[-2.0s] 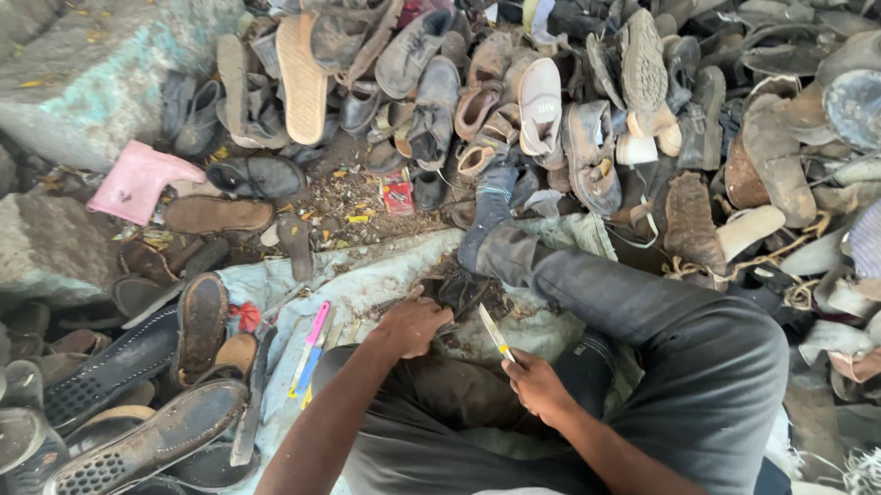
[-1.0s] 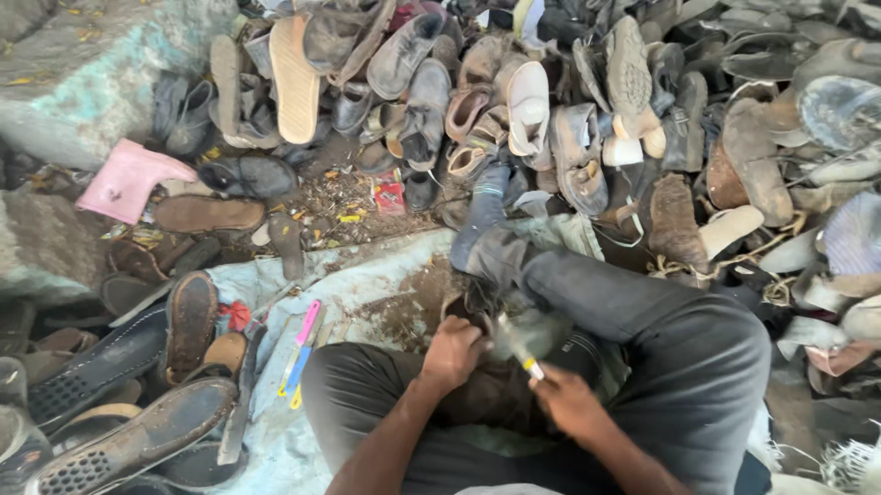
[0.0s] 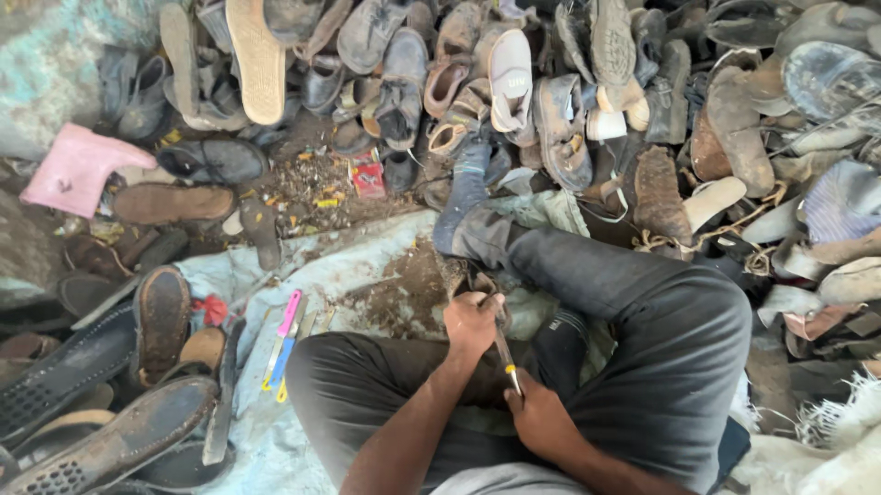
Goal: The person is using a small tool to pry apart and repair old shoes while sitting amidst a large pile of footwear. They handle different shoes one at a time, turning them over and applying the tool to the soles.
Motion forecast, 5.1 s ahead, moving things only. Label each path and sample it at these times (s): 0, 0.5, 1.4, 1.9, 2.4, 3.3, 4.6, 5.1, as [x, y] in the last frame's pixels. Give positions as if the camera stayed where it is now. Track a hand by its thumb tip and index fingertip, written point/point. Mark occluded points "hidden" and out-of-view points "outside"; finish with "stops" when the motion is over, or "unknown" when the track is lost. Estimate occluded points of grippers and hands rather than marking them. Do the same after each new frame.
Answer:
knife with yellow and black handle: [508, 363] [505, 345] [492, 373] [503, 364] [524, 345] [474, 316] [496, 321] [462, 302]
dark brown worn shoe upper: [476, 292] [491, 296] [502, 309] [449, 293] [448, 278] [440, 259] [429, 272] [414, 257]
left hand: [502, 295]/[491, 309] [498, 278]/[494, 297] [470, 313]/[472, 310] [489, 299]/[478, 293] [468, 276]/[458, 277] [452, 271]/[447, 284] [457, 270]/[440, 270] [442, 286]/[426, 289]
right hand: [507, 375]/[508, 355] [501, 366]/[503, 367] [497, 398]/[499, 405] [516, 392]/[509, 386] [538, 378]/[531, 363] [475, 328]/[475, 322] [501, 348]/[498, 336] [462, 311]/[462, 301]

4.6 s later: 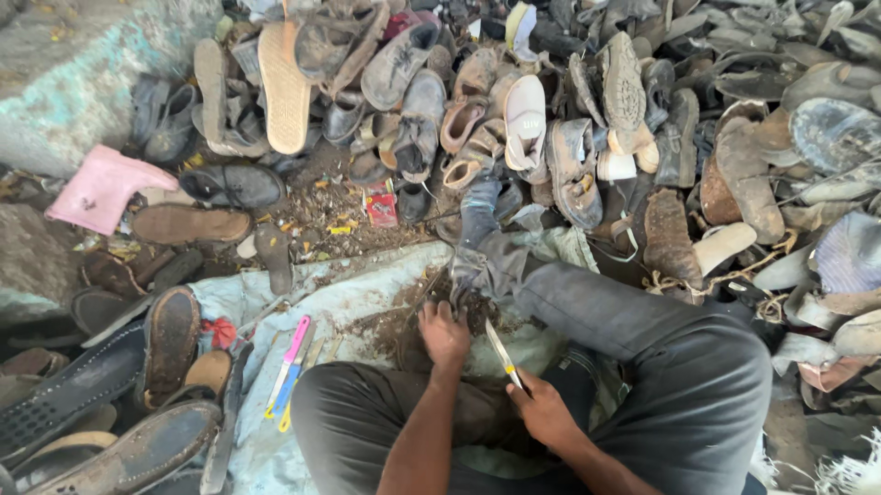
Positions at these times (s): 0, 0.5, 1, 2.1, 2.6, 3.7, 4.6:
knife with yellow and black handle: [504, 359] [470, 337] [462, 373] [485, 376] [493, 384] [510, 373] [482, 373]
dark brown worn shoe upper: [438, 305] [423, 289] [412, 291] [428, 293] [432, 297] [446, 310] [435, 314]
left hand: [465, 304]/[449, 304] [450, 320]/[434, 322] [438, 322]/[414, 335] [462, 302]/[424, 304] [462, 304]/[438, 314] [451, 306]/[456, 309] [434, 314]/[402, 281]
right hand: [509, 387]/[505, 374] [470, 346]/[470, 336] [465, 391]/[464, 383] [486, 379]/[486, 374] [493, 396]/[492, 393] [509, 393]/[513, 375] [487, 401]/[491, 381]

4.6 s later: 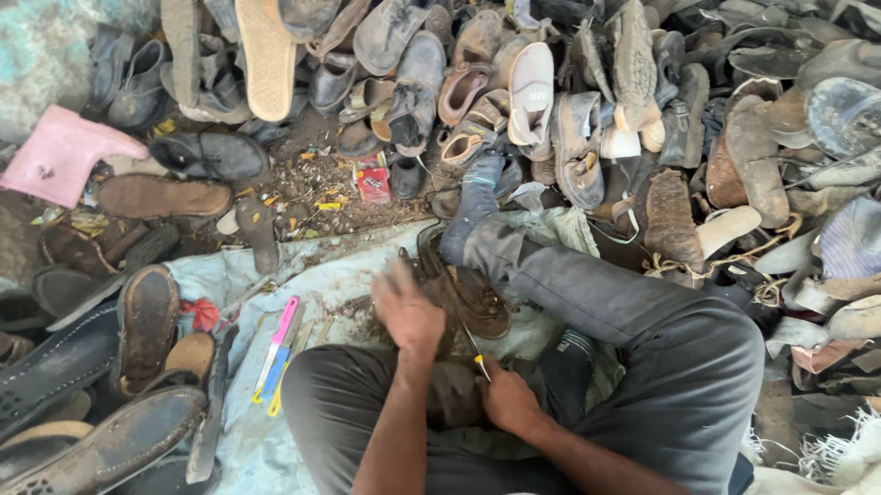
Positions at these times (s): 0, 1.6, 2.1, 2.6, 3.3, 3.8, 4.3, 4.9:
knife with yellow and black handle: [476, 355] [467, 305] [504, 327] [519, 301] [501, 299] [489, 314] stops
dark brown worn shoe upper: [429, 296] [421, 306] [388, 259] hidden hidden hidden hidden hidden
dark brown shoe sole: [468, 289] [468, 289] [468, 289] [473, 287] [123, 291] hidden hidden hidden
small brown strapped sandal: [474, 132] [474, 132] [474, 132] [474, 132] [474, 132] [471, 133] [404, 288] [421, 277]
left hand: [428, 296]/[395, 261] [435, 297]/[427, 298] [394, 250]/[384, 255] [479, 261]/[463, 265] [229, 366]/[217, 351] [465, 177]/[458, 167] [416, 292]/[412, 284] [449, 288]/[436, 267]
right hand: [481, 384]/[485, 363] [496, 333]/[485, 316] [520, 360]/[518, 333] [523, 330]/[525, 311] [510, 330]/[514, 307] [498, 340]/[501, 320] [495, 334]/[499, 321] [500, 340]/[504, 317]

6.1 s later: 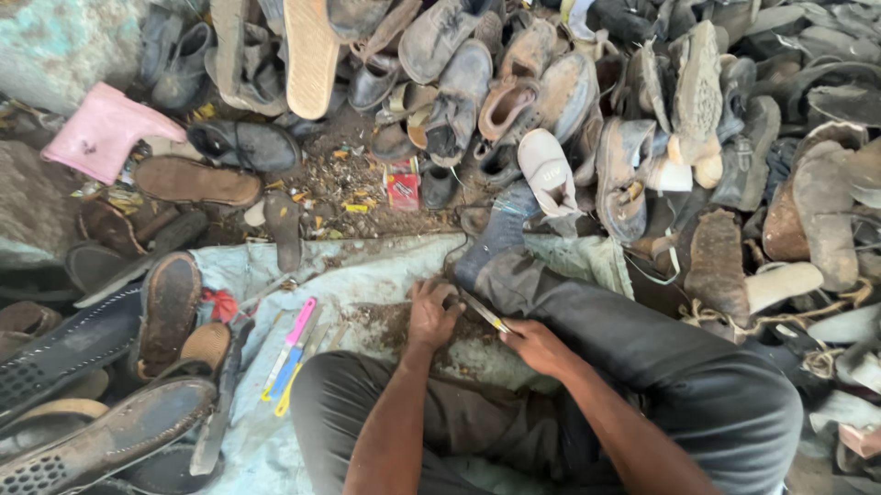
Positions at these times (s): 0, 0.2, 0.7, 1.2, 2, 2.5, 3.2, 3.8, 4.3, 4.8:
knife with yellow and black handle: [490, 318] [489, 323] [480, 333] [474, 327] [477, 342] [460, 299] [457, 319] [454, 327] [479, 333] [482, 332]
small brown strapped sandal: [446, 300] [446, 298] [441, 299] [439, 296] [436, 291] [425, 286] [416, 291] [400, 302] [428, 318] [435, 321]
left hand: [462, 305]/[454, 292] [462, 305]/[455, 295] [459, 300]/[451, 290] [458, 294]/[451, 290] [451, 283]/[438, 277] [434, 279]/[428, 268] [423, 281]/[423, 271] [385, 268]/[373, 262] [447, 308]/[426, 288] [459, 321]/[446, 308]
right hand: [500, 334]/[496, 324] [498, 338]/[493, 326] [488, 345]/[486, 337] [484, 352]/[480, 353] [486, 359]/[486, 342] [466, 314]/[463, 300] [465, 336]/[460, 323] [464, 342]/[461, 325] [481, 344]/[481, 328] [484, 345]/[481, 332]

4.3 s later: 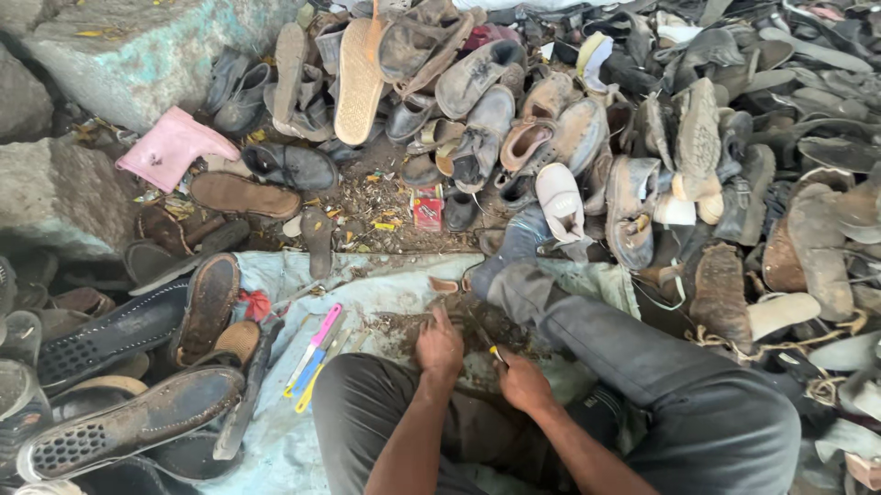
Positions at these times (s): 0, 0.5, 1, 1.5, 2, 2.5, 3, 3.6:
knife with yellow and black handle: [493, 349] [496, 348] [485, 345] [480, 348] [474, 372] [479, 350] [463, 326] [468, 339]
left hand: [464, 323]/[446, 303] [475, 335]/[464, 322] [475, 327]/[460, 332] [471, 327]/[461, 329] [457, 315]/[454, 321] [448, 314]/[436, 317] [443, 310]/[437, 306] [450, 326]/[445, 319]
right hand: [495, 359]/[495, 346] [498, 360]/[495, 349] [488, 360]/[486, 349] [483, 370]/[485, 370] [476, 384]/[478, 373] [487, 366]/[486, 350] [465, 335]/[473, 342] [473, 356]/[479, 363]

